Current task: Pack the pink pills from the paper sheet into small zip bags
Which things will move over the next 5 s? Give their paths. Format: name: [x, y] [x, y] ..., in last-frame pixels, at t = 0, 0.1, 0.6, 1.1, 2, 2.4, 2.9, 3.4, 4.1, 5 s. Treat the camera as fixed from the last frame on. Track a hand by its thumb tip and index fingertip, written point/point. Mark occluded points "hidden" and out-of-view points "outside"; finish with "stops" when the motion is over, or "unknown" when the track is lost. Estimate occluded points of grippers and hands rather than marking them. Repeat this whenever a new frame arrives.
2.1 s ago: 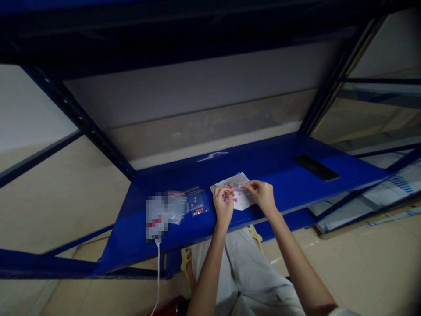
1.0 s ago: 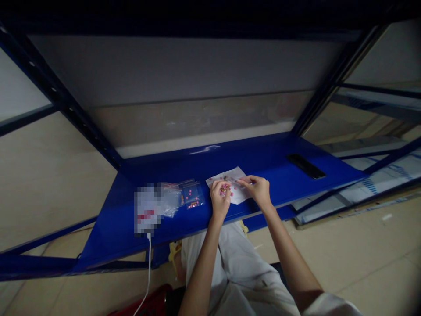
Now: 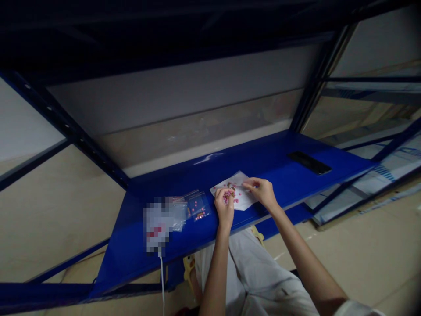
left hand: [230, 196]/[234, 193] [230, 196]/[234, 194] [229, 196]/[235, 194] [239, 202]/[246, 203] [236, 199]/[242, 200] [233, 197]/[239, 198] [232, 196]/[238, 198] [231, 196]/[238, 198] [231, 196]/[237, 197] [232, 192]/[226, 183]

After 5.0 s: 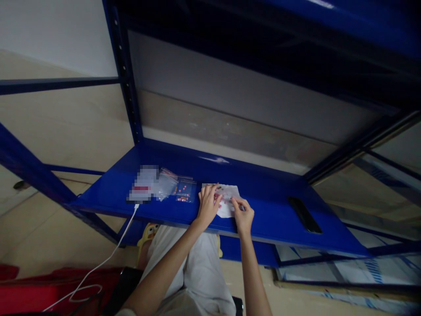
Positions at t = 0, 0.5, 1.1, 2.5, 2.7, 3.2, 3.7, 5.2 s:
clear zip bag with red seal strip: [228, 195] [234, 192] [230, 194] [215, 210] [210, 211] [211, 216] [211, 214] [213, 201]
left hand: [221, 196]/[221, 185] [214, 195]/[218, 192] [220, 196]/[222, 194] [212, 201]/[212, 208] [208, 199]/[209, 204] [207, 200]/[208, 208] [210, 201]/[209, 202] [210, 207]/[212, 204]
right hand: [234, 199]/[232, 200] [236, 199]/[234, 199] [235, 198]/[234, 199] [222, 202]/[220, 198] [213, 202]/[211, 200] [214, 204]/[211, 203] [215, 203]/[213, 201] [211, 206]/[210, 200]

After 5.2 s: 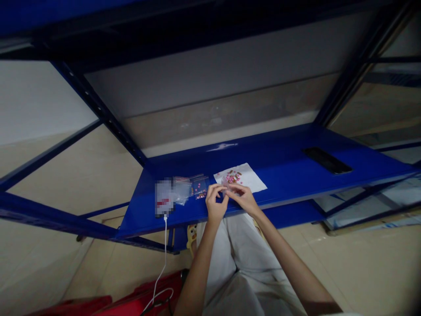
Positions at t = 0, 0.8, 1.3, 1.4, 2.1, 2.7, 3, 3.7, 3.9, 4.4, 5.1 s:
clear zip bag with red seal strip: [227, 187] [227, 198] [227, 198] [227, 198] [228, 200] [227, 199] [228, 200] [227, 199] [226, 199] [229, 200] [180, 190]
left hand: [227, 193]/[227, 190] [222, 188]/[219, 183] [221, 188]/[220, 187] [222, 188]/[221, 187] [222, 189]/[222, 191] [221, 189]/[225, 192] [222, 190]/[226, 193] [219, 188]/[223, 191] [217, 188]/[221, 192] [225, 190]/[226, 190] [179, 178]/[178, 182]
right hand: [227, 192]/[225, 187] [233, 188]/[231, 195] [229, 188]/[226, 187] [229, 187]/[226, 187] [228, 188]/[226, 190] [229, 188]/[227, 188] [229, 187]/[230, 190] [232, 185]/[228, 187] [230, 186]/[227, 188] [230, 188]/[230, 188] [233, 184]/[233, 179]

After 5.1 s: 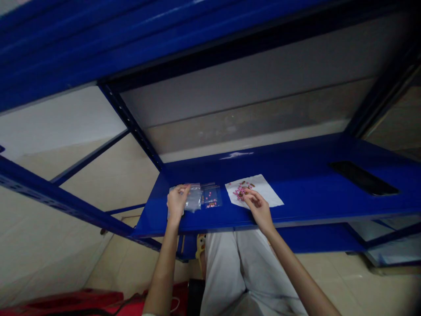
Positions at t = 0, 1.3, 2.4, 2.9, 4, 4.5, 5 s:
clear zip bag with a few pink pills: [210, 193] [213, 193] [241, 201] [232, 232] outside outside [250, 302]
left hand: [190, 185]/[189, 188] [214, 197]/[216, 197] [237, 219]/[242, 217] [225, 240]/[231, 237] [229, 308]/[230, 293] outside outside
right hand: [244, 196]/[245, 190] [243, 197]/[241, 196] [255, 196]/[248, 198] [245, 227]/[240, 229] outside outside outside

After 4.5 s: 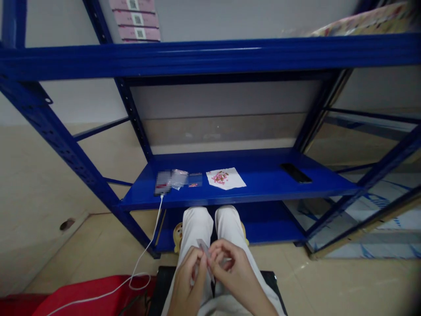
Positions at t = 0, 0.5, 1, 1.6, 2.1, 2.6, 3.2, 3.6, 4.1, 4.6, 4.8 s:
clear zip bag with a few pink pills: [206, 251] [214, 210] [220, 180] [219, 160] [219, 160] [222, 165] [227, 168] stops
left hand: [207, 258]/[210, 269] [207, 237]/[211, 244] [216, 185]/[217, 189] [218, 161]/[218, 166] [217, 163]/[216, 163] [218, 164]/[214, 165] [222, 174]/[223, 171] [223, 176]/[226, 172] [224, 176]/[225, 171] [220, 174]/[220, 173] [219, 175]/[218, 173]
right hand: [206, 258]/[207, 258] [211, 238]/[206, 242] [224, 181]/[223, 184] [227, 160]/[226, 160] [227, 165]/[227, 161] [230, 167]/[229, 165] [235, 167]/[234, 167] stops

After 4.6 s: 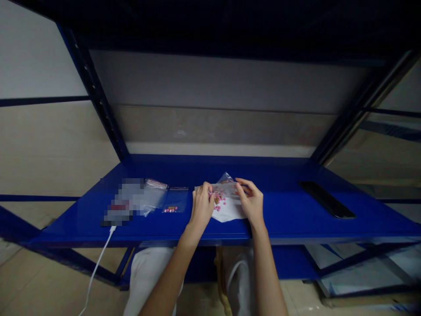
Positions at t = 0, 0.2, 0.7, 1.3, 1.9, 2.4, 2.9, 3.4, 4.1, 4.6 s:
right hand: [238, 184]/[236, 180] [238, 185]/[235, 181] [234, 186]/[234, 183] [238, 184]/[237, 181] [237, 184]/[239, 183] [234, 186]/[234, 181] [232, 186]/[233, 187] [230, 187]/[230, 188] [223, 193]/[224, 193] [227, 190]/[231, 194]

